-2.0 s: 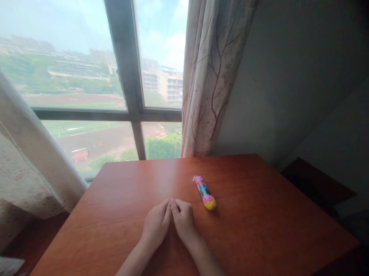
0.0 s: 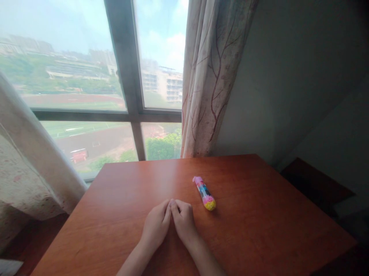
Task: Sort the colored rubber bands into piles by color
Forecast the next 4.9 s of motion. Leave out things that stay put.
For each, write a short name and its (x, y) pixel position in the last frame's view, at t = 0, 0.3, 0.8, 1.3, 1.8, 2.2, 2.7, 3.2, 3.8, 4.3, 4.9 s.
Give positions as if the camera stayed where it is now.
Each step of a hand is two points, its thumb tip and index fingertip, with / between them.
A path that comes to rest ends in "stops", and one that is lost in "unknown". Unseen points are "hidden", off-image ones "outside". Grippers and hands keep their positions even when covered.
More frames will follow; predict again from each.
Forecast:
left hand: (172, 203)/(176, 213) (172, 203)/(175, 213) (172, 204)/(175, 212) (172, 203)/(175, 212) (172, 203)/(175, 211) (172, 203)/(175, 212) (172, 203)/(175, 212) (172, 203)/(175, 212) (172, 203)/(176, 212) (179, 213)/(177, 221) (180, 214)/(182, 212)
right hand: (172, 200)/(172, 217) (172, 200)/(171, 217) (172, 200)/(171, 216) (173, 200)/(171, 216) (173, 201)/(173, 216) (173, 201)/(173, 215) (173, 201)/(173, 216) (172, 200)/(172, 217) (173, 200)/(172, 217) (203, 191)/(201, 188) (203, 193)/(204, 183)

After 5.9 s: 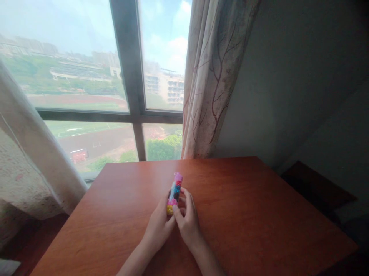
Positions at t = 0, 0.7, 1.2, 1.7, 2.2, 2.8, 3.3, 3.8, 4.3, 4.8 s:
clear plastic tube of colored rubber bands: (174, 196) (176, 206) (175, 207) (173, 203) (172, 201) (172, 200) (172, 199) (172, 198) (171, 197) (167, 198)
pink tube cap: (178, 177) (197, 203) (195, 203) (194, 203) (193, 201) (192, 201) (190, 203) (190, 205) stops
bunch of red rubber bands: (178, 184) (190, 206) (189, 208) (186, 204) (185, 201) (186, 203) (187, 201) (186, 202) (185, 202) (179, 202)
left hand: (177, 210)/(175, 190) (175, 206)/(174, 193) (174, 198)/(172, 203) (168, 194)/(169, 196) (172, 197)/(168, 198) (170, 196)/(167, 196) (173, 200)/(167, 191) (173, 201)/(166, 188) (172, 202)/(166, 188) (172, 199)/(167, 193)
right hand: (175, 205)/(181, 189) (191, 193)/(191, 207) (196, 198)/(188, 208) (189, 193)/(187, 202) (188, 193)/(186, 200) (187, 194)/(185, 198) (189, 193)/(185, 198) (189, 192)/(184, 201) (188, 193)/(184, 201) (184, 197)/(181, 199)

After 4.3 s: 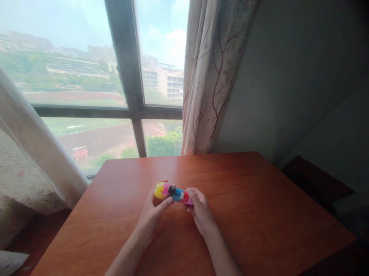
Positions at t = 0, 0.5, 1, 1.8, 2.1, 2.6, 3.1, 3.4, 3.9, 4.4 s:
clear plastic tube of colored rubber bands: (172, 192) (168, 193) (168, 192) (163, 190) (160, 189) (121, 183) (100, 189) (99, 189) (99, 189) (109, 183)
pink tube cap: (190, 201) (188, 200) (188, 198) (186, 193) (185, 194) (161, 184) (137, 183) (135, 185) (140, 180) (149, 184)
bunch of red rubber bands: (186, 197) (180, 197) (183, 197) (177, 191) (174, 192) (138, 182) (118, 189) (118, 190) (118, 190) (126, 190)
left hand: (173, 197)/(167, 183) (172, 194)/(168, 189) (172, 195)/(167, 186) (164, 189)/(160, 187) (161, 188)/(158, 187) (121, 181)/(116, 182) (104, 186)/(96, 186) (104, 186)/(97, 186) (104, 186)/(97, 187) (119, 182)/(108, 178)
right hand: (189, 188)/(184, 196) (185, 192)/(182, 194) (185, 192)/(183, 192) (185, 192)/(184, 188) (189, 191)/(187, 186) (161, 177)/(158, 180) (130, 189)/(129, 185) (130, 195)/(128, 185) (131, 185)/(134, 180) (145, 180)/(144, 183)

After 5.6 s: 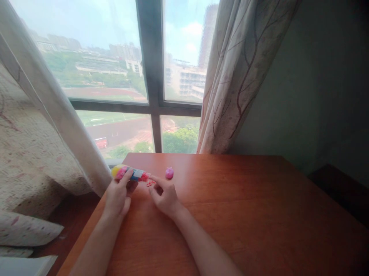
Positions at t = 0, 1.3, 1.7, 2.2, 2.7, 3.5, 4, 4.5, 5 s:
clear plastic tube of colored rubber bands: (131, 174) (133, 176) (131, 174) (125, 174) (132, 177) (129, 179) (127, 180) (128, 180) (125, 180)
pink tube cap: (170, 173) (170, 173) (170, 173) (170, 173) (170, 173) (170, 173) (163, 174) (167, 169) (161, 171)
bunch of red rubber bands: (145, 178) (147, 180) (148, 180) (146, 186) (141, 190) stops
right hand: (152, 187)/(147, 178) (143, 185)/(143, 181) (145, 185)/(147, 185) (150, 189)/(148, 183) (143, 196)/(138, 180) (160, 180)/(158, 179) (164, 179)/(160, 177) (170, 164)/(166, 167) (161, 173)/(159, 166)

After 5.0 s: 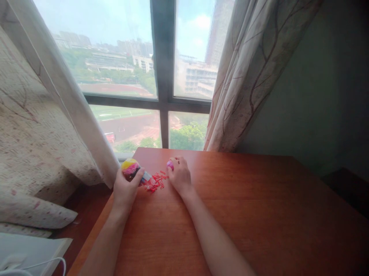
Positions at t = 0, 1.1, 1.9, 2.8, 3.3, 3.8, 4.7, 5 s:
clear plastic tube of colored rubber bands: (137, 173) (146, 173) (142, 171) (137, 169) (136, 170) (145, 172) stops
bunch of red rubber bands: (157, 182) (157, 182) (157, 182) (157, 182) (152, 189) (149, 192) stops
left hand: (145, 171)/(134, 168) (149, 169)/(145, 170) (148, 167)/(140, 169) (143, 166)/(134, 166) (142, 166)/(132, 166) (148, 167)/(144, 170) (149, 167)/(141, 169) (147, 167)/(141, 169)
right hand: (170, 168)/(168, 161) (155, 193)/(151, 178) (151, 182)/(149, 179) (162, 183)/(159, 183) (155, 194)/(154, 196) (146, 200)/(147, 178) (152, 183)/(151, 174) (153, 185)/(148, 180)

